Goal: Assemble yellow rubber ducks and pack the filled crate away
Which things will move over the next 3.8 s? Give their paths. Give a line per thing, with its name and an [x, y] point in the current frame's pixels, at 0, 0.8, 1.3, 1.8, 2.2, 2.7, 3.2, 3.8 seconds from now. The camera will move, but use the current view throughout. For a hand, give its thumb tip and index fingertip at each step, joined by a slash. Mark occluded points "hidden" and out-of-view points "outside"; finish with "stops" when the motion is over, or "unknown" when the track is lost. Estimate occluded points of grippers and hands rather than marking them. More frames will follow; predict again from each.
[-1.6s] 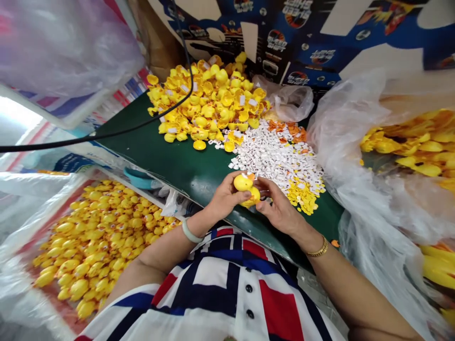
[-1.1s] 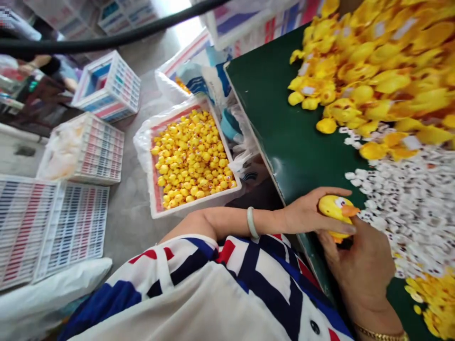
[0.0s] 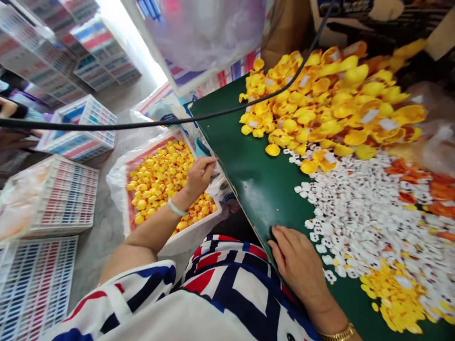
yellow duck half shell with white label: hidden [281, 156] [317, 226] [325, 230] [325, 229] [328, 237] [322, 231] [321, 270]
orange duck beak: hidden hidden hidden hidden hidden hidden [435, 179] [360, 279]
left hand: [214, 164]/[216, 160] [289, 156]/[278, 143] [342, 228]/[334, 212] [343, 217]/[346, 219] [349, 226]/[346, 220] [350, 227]/[343, 226] [345, 220]/[340, 216] [359, 283]/[356, 269]
right hand: [272, 243]/[270, 229] [286, 245]/[289, 227] [343, 257]/[332, 247] [429, 171]/[411, 168] [422, 177]/[411, 178] [407, 180]/[393, 173] [429, 188]/[420, 185] [381, 295]/[368, 276]

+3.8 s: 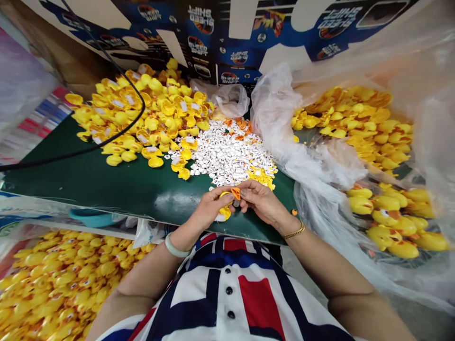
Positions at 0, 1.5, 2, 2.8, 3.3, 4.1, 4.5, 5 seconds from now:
yellow duck half shell with white label: [225, 208] [215, 215] [217, 214] [219, 219] [217, 212] [219, 224] [214, 204] [219, 198]
orange duck beak: [236, 193] [224, 204] [226, 204] [225, 202] [230, 207] [230, 216] [226, 196] [230, 190]
left hand: [235, 196]/[237, 190] [229, 208]/[226, 205] [230, 208]/[227, 204] [229, 205]/[229, 204] [216, 188]/[221, 198] [225, 209]/[232, 206] [217, 192]/[226, 183] [219, 183]/[227, 180]
right hand: [240, 192]/[238, 189] [232, 196]/[229, 193] [233, 201]/[231, 201] [230, 213]/[228, 197] [233, 212]/[233, 205] [231, 224]/[225, 209] [256, 196]/[253, 195] [254, 190]/[253, 190]

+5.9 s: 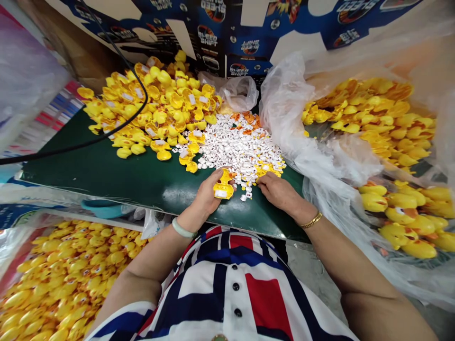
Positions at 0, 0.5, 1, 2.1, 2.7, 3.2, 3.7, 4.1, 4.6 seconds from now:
yellow duck half shell with white label: [224, 186] [230, 188] [231, 189] [228, 187] [236, 184] [236, 176] [231, 175] [232, 186] [233, 193]
plain yellow duck half shell: hidden hidden hidden hidden hidden [310, 109] [321, 130] [266, 205] [256, 193]
left hand: [224, 170]/[229, 169] [229, 172]/[233, 171] [231, 173]/[234, 174] [226, 172]/[230, 171] [236, 168]/[238, 169] [238, 161]/[242, 159] [232, 159]/[236, 157] [233, 170]/[238, 168] [223, 168]/[242, 178]
right hand: [260, 184]/[257, 185] [241, 207]/[231, 205] [242, 210]/[230, 208] [243, 211]/[240, 209] [242, 201]/[237, 199] [308, 117]/[312, 106] [335, 133]/[330, 125] [281, 194]/[270, 188] [250, 209]/[251, 186]

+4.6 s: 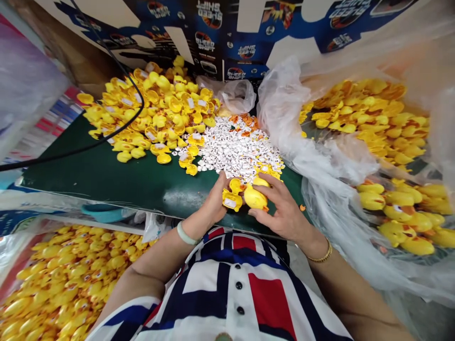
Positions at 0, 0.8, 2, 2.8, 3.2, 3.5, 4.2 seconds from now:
yellow duck half shell with white label: [233, 195] [232, 198] [229, 194] [223, 193] [198, 214] hidden hidden
plain yellow duck half shell: [256, 194] [236, 195] [230, 192] [224, 194] [200, 215] hidden hidden
left hand: [223, 170]/[242, 180] [221, 173]/[241, 181] [233, 197]/[228, 178] [223, 175]/[225, 177] [198, 197]/[200, 193] [133, 230]/[119, 231] [236, 127]/[239, 128]
right hand: [251, 210]/[251, 188] [236, 208]/[227, 191] [235, 202]/[235, 182] [225, 207]/[226, 186] [195, 234]/[200, 209] [200, 180]/[200, 183] [222, 184]/[219, 181]

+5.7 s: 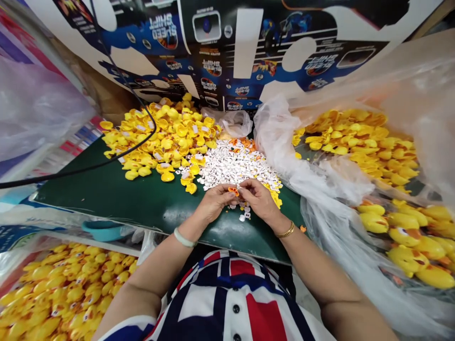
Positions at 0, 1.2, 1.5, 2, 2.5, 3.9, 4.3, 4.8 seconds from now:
yellow duck half shell with white label: [188, 184] [188, 184] [188, 184] [200, 192] [220, 211] [231, 201] [235, 203] [238, 195]
orange duck beak: [233, 191] [231, 198] [227, 202] [225, 203] [234, 206] [239, 193] [241, 194] [244, 189]
white duck eye piece: [240, 189] [232, 194] [228, 198] [226, 198] [234, 201] hidden hidden hidden
left hand: [236, 194]/[235, 189] [224, 196]/[228, 195] [183, 188]/[199, 184] [203, 190]/[202, 186] [227, 208]/[225, 201] [228, 180]/[239, 186] [235, 183]/[239, 188] [237, 179]/[242, 182]
right hand: [240, 189]/[239, 187] [232, 203]/[231, 191] [228, 206]/[226, 196] [226, 208]/[224, 196] [234, 210]/[232, 203] [253, 207]/[249, 207] [244, 222]/[238, 217] [271, 179]/[266, 180]

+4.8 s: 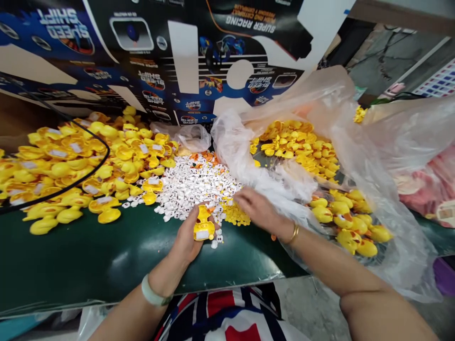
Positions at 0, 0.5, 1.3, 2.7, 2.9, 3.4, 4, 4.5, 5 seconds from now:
yellow duck half shell with white label: [204, 224] [202, 219] [196, 245] [186, 281] [184, 272] [167, 267] [157, 290] [164, 296] hidden
plain yellow duck half shell: [255, 146] [255, 152] [247, 253] [183, 277] [181, 277] [162, 271] [151, 302] [157, 310] hidden
orange duck beak: [210, 213] [211, 208] [208, 223] hidden hidden [173, 240] hidden hidden hidden
left hand: [200, 205]/[208, 204] [198, 202]/[208, 201] [189, 215]/[205, 216] [205, 267]/[203, 231] [199, 271]/[196, 238] [176, 259]/[170, 234] [157, 246]/[175, 237] [173, 249]/[185, 243] outside
right hand: [237, 196]/[233, 197] [257, 165]/[255, 155] [252, 266]/[245, 238] [201, 269]/[198, 235] [192, 278]/[190, 247] [179, 275]/[183, 246] [178, 291]/[169, 269] [182, 299]/[175, 273] [218, 246]/[216, 245]

